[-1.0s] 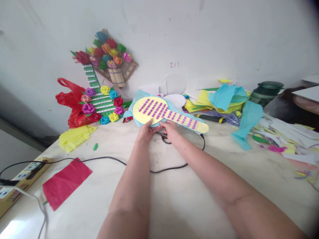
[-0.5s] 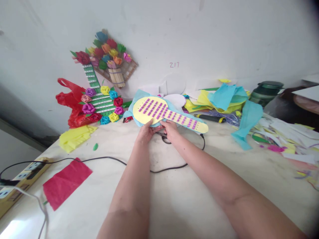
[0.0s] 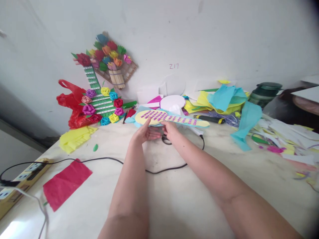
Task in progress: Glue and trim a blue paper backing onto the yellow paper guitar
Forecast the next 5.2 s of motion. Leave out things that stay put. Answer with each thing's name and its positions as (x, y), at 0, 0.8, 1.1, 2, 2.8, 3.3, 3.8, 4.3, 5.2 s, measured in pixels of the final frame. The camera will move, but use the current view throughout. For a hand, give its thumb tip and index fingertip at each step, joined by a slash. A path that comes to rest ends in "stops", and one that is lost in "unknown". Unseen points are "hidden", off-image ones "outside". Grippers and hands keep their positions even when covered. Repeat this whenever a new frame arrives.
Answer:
yellow paper guitar with blue backing: (161, 118) (161, 117) (161, 116) (160, 117) (158, 114) (157, 114) (155, 118) stops
black-handled scissors: (165, 139) (165, 139) (165, 139) (165, 138) (165, 129) (165, 126) stops
left hand: (151, 118)/(159, 129) (158, 124)/(157, 125) (156, 123)/(156, 125) (153, 122)/(153, 124) (148, 121)/(147, 122) (147, 121)/(147, 123) (149, 122)/(148, 125) (151, 124)/(149, 128) (152, 131)/(151, 129)
right hand: (161, 123)/(163, 122) (161, 123)/(164, 122) (161, 123)/(164, 122) (170, 138)/(166, 136) (171, 133)/(167, 134) (171, 128)/(164, 130) (171, 128)/(163, 128) (173, 128)/(164, 129) (172, 130)/(167, 131)

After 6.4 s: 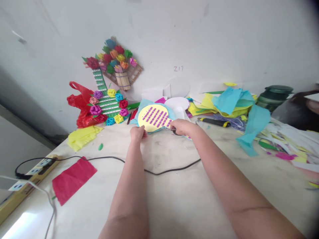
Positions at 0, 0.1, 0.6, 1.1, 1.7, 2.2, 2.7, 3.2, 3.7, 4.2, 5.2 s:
black-handled scissors: (172, 129) (171, 129) (171, 128) (171, 128) (170, 129) (175, 126) (175, 126) (174, 125) (172, 126) (177, 124) (174, 125)
left hand: (145, 127)/(146, 130) (148, 129)/(149, 132) (150, 125)/(150, 127) (152, 124)/(151, 123) (152, 124)/(150, 123) (151, 125)/(148, 123) (150, 124)/(148, 122) stops

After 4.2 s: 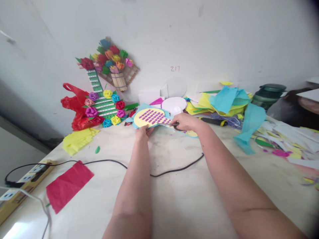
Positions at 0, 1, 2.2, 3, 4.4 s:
left hand: (149, 125)/(144, 122) (148, 125)/(144, 123) (147, 125)/(145, 123) (147, 125)/(146, 124) (150, 124)/(152, 124)
right hand: (178, 129)/(172, 128) (176, 129)/(170, 129) (173, 131)/(165, 128) (173, 131)/(165, 128) (176, 130)/(171, 129)

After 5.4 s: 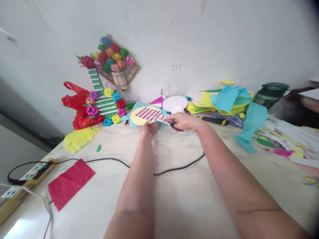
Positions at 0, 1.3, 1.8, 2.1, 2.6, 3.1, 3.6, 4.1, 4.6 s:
black-handled scissors: (172, 123) (161, 139) (161, 138) (161, 139) (161, 138) (161, 139) (163, 137) stops
left hand: (149, 122)/(151, 121) (152, 123)/(153, 122) (153, 124)/(156, 122) stops
right hand: (174, 127)/(165, 125) (157, 129)/(156, 131) (158, 128)/(156, 130) (158, 128)/(157, 131) (158, 128)/(156, 130) (157, 128)/(155, 131) (158, 127)/(156, 131) (159, 130)/(157, 132) (158, 131)/(157, 132)

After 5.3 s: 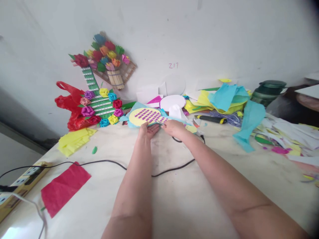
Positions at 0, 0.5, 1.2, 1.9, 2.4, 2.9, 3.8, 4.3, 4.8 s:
black-handled scissors: (172, 134) (173, 132) (165, 126) (164, 126) (162, 125) stops

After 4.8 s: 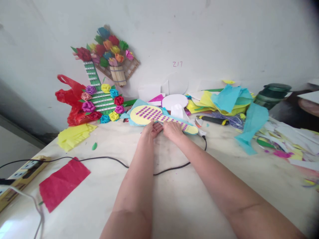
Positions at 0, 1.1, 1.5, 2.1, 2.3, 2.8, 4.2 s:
left hand: (154, 120)/(158, 120) (154, 120)/(158, 119) (154, 120)/(158, 119) (154, 120)/(157, 119) (154, 120)/(157, 119) (161, 123)/(160, 120) (161, 120)/(160, 119)

